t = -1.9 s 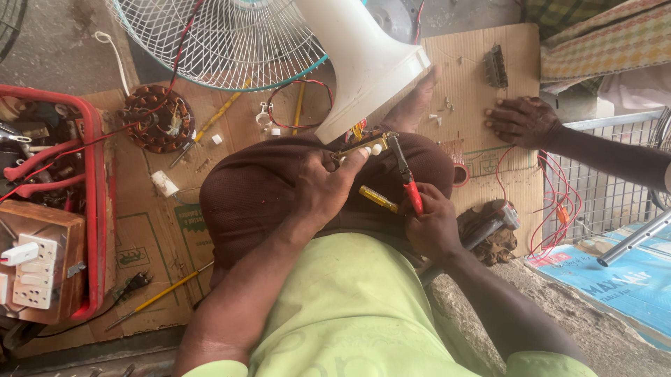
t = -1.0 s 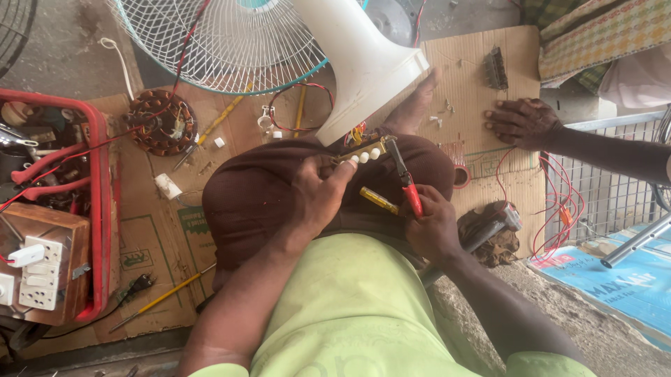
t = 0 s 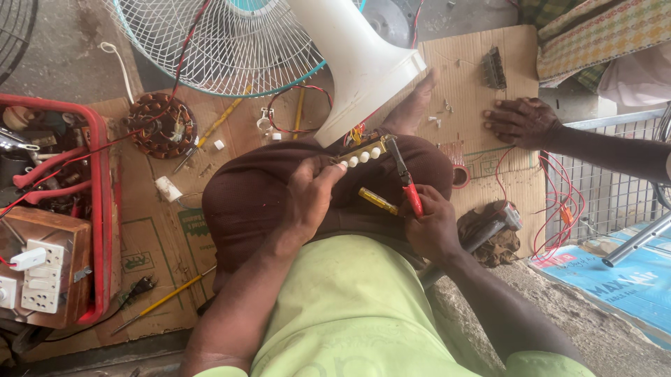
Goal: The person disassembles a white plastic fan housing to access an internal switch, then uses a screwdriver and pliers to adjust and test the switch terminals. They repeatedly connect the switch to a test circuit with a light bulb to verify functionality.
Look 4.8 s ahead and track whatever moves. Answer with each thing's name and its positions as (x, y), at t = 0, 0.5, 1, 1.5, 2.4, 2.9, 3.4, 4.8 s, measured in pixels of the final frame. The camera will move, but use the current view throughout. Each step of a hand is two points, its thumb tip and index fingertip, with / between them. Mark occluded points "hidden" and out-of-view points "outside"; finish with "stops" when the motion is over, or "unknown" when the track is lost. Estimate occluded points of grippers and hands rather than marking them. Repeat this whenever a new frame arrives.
four-button fan switch: (363, 153) (358, 151) (364, 151) (429, 134) (391, 164) (380, 171) (372, 170) (326, 162)
red-handled pliers: (408, 184) (405, 184) (412, 184) (446, 176) (427, 188) (435, 194) (439, 193) (451, 186)
short yellow-handled screwdriver: (386, 204) (386, 204) (386, 204) (386, 204) (386, 204) (386, 204) (386, 204) (373, 200)
white two-pin plug with red wire: (29, 259) (29, 259) (29, 259) (29, 259) (121, 248) (139, 243) stops
left hand: (341, 163)/(340, 167) (356, 158)/(344, 168) (322, 164)/(323, 163) (77, 260)/(21, 270) (89, 247)/(70, 239) (370, 168)/(375, 141) (366, 176)/(383, 150) (324, 168)/(319, 124)
right hand: (412, 214)/(403, 212) (406, 213)/(399, 210) (418, 212)/(407, 209) (459, 198)/(453, 185) (440, 223)/(431, 214) (448, 230)/(440, 222) (466, 235)/(444, 220) (385, 206)/(391, 193)

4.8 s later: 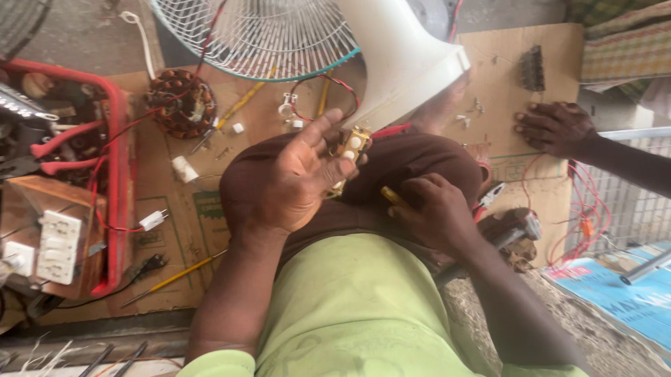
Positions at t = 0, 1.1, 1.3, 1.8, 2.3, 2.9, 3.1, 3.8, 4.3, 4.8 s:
four-button fan switch: (349, 155) (366, 174) (368, 174) (362, 177) (356, 186) stops
short yellow-handled screwdriver: (394, 198) (419, 188) (412, 190) (405, 192) (398, 198) (394, 194) (393, 196) (391, 195) stops
left hand: (347, 161)/(344, 115) (353, 147)/(350, 146) (357, 149)/(351, 147) (352, 164)/(357, 143) (349, 165)/(342, 143) (349, 163)/(349, 148) (347, 170)/(349, 150) (346, 167)/(348, 151) (349, 161)/(353, 162) (348, 165)/(350, 156)
right hand: (401, 203)/(409, 190) (426, 205)/(427, 184) (417, 206)/(418, 187) (405, 209)/(406, 190) (393, 212)/(394, 192) (389, 207)/(388, 191) (387, 209)/(385, 193) (387, 208)/(384, 191) (384, 207)/(381, 190) (383, 202)/(379, 192)

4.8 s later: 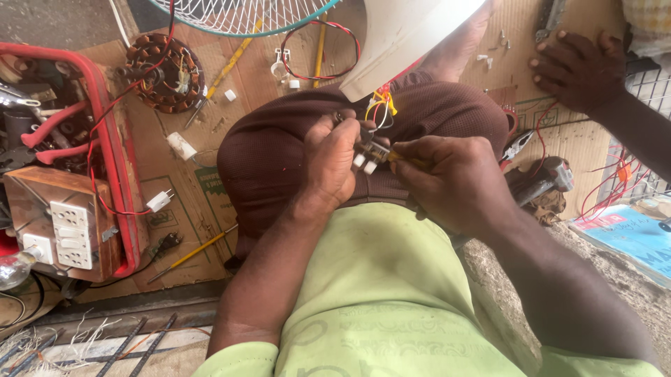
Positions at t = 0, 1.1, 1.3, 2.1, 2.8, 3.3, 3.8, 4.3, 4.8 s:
four-button fan switch: (366, 148) (369, 144) (369, 144) (389, 143) (402, 151) (425, 160) (419, 163) (424, 155) (441, 137)
short yellow-handled screwdriver: (397, 157) (399, 143) (397, 138) (624, 146) (473, 142) (488, 163) (474, 170) (520, 164) (508, 145)
left hand: (354, 123)/(356, 113) (358, 121)/(356, 123) (360, 122)/(363, 120) (371, 130)/(370, 117) (382, 144)/(387, 135) (408, 149)/(413, 143) (405, 158)/(408, 141) (411, 156)/(400, 130) (419, 148)/(408, 109)
right hand: (395, 163)/(390, 152) (403, 150)/(395, 135) (399, 143)/(388, 127) (605, 155)/(613, 128) (460, 151)/(483, 131) (472, 167)/(495, 151) (460, 174)/(482, 163) (493, 165)/(508, 154) (474, 138)/(466, 133)

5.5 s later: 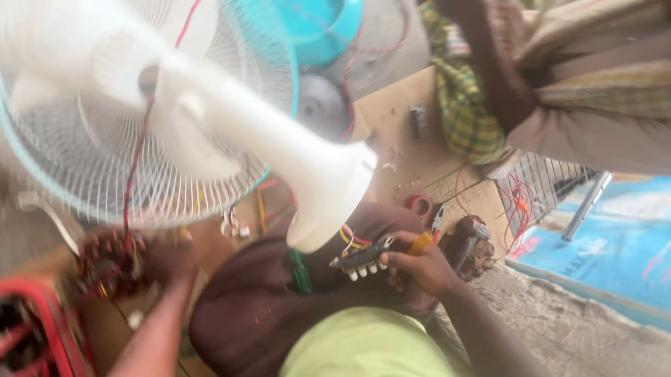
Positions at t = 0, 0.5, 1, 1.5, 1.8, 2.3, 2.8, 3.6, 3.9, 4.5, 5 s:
four-button fan switch: (363, 259) (358, 257) (363, 246) (353, 239) (353, 240) (360, 239) (357, 241) (356, 233) stops
short yellow-handled screwdriver: (417, 247) (408, 243) (416, 242) (405, 235) (403, 237) (412, 232) (405, 227) (402, 209) (403, 205) (406, 209) (433, 186)
long yellow screwdriver with metal ends: (196, 209) (183, 229) outside outside outside (328, 371) outside (286, 353) (279, 346) (276, 342) (281, 340)
left hand: (199, 213)/(180, 211) (193, 245)/(175, 247) outside (320, 333)/(327, 295) (327, 311)/(334, 295) (342, 271)/(346, 258) (342, 269)/(346, 251) (337, 249)/(337, 247) (336, 247)/(335, 243) (338, 250)/(336, 244) (341, 248)/(340, 243)
right hand: (385, 257)/(381, 250) (378, 252)/(374, 247) (390, 243)/(384, 232) (380, 238)/(375, 230) (378, 237)/(375, 232) (381, 237)/(373, 226) (375, 235)/(370, 225) (376, 226)/(368, 218) (377, 222)/(368, 214) (378, 228)/(370, 220) (414, 200)/(402, 196)

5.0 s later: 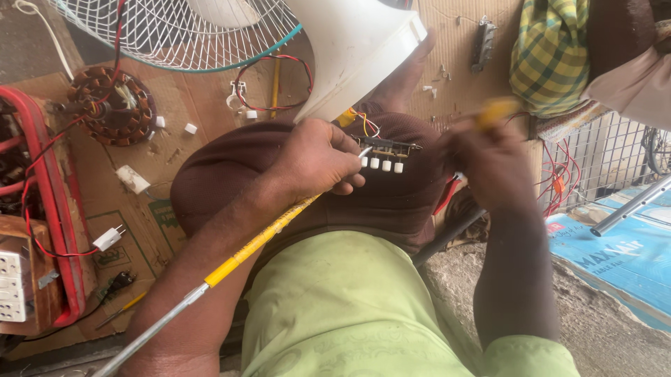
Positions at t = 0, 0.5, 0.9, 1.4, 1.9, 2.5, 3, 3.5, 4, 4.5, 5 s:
short yellow-handled screwdriver: (489, 116) (443, 161) (431, 164) (424, 160) (422, 158) (424, 161) (425, 157) stops
long yellow screwdriver with metal ends: (268, 232) (277, 234) (278, 234) (279, 238) (273, 241) (274, 228) (281, 231) (282, 232) (283, 232) stops
right hand: (459, 127)/(446, 121) (423, 167)/(437, 152) (409, 163)/(424, 151) (401, 157)/(415, 146) (399, 159)/(406, 151) (400, 155)/(417, 152) (400, 151)/(418, 151) (399, 150)/(413, 151) stops

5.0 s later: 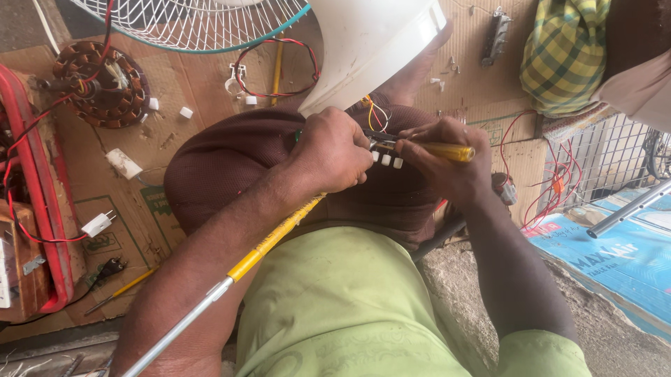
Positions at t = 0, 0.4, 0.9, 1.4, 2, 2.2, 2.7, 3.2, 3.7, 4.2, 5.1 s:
short yellow-handled screwdriver: (428, 149) (432, 141) (432, 140) (436, 132) (433, 139) (433, 140) (431, 143) (432, 152) (431, 153) (427, 153) (465, 135)
long yellow screwdriver with metal ends: (282, 229) (281, 229) (281, 228) (282, 227) (283, 232) (282, 234) (285, 238) (271, 248) (270, 247) (274, 244) (231, 281)
left hand: (364, 157)/(366, 161) (363, 159)/(366, 161) (363, 158)/(367, 159) (362, 157)/(367, 158) (360, 155)/(365, 156) (360, 156)/(365, 154) (362, 159)/(367, 159) (357, 165)/(362, 162) (357, 163)/(361, 157) (357, 162)/(362, 157) (318, 192)/(323, 182)
right hand: (402, 147)/(417, 144) (404, 143)/(417, 142) (403, 142)/(417, 141) (404, 138)/(415, 137) (405, 138)/(419, 135) (405, 139)/(418, 137) (404, 142)/(417, 142) (405, 148)/(420, 146) (403, 150)/(419, 146) (400, 150)/(418, 147) (421, 145)/(423, 113)

